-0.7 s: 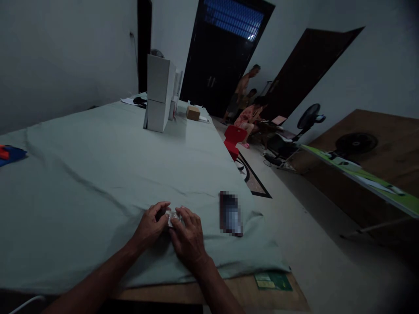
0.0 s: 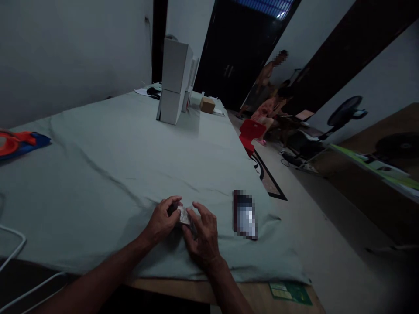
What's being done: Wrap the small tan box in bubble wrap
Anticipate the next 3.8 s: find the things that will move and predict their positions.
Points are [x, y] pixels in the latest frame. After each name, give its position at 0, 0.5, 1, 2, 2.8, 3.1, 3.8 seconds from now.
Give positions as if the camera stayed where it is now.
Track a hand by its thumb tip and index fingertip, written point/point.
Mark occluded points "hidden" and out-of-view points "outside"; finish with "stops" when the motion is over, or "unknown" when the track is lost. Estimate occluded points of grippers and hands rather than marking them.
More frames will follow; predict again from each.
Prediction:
clear bubble wrap sheet: hidden [184, 207] [184, 207] [185, 195] [187, 203] [190, 203] [187, 208]
left hand: [178, 210]/[181, 198] [173, 205]/[174, 193] [171, 205]/[173, 194] [176, 220]/[184, 205] [176, 208]/[178, 201] [187, 212]/[190, 202] [174, 190]/[176, 192]
right hand: [187, 225]/[186, 210] [198, 219]/[198, 209] [199, 212]/[195, 206] [194, 184]/[194, 189] [189, 196]/[195, 187] [198, 197]/[193, 197] [202, 191]/[200, 195]

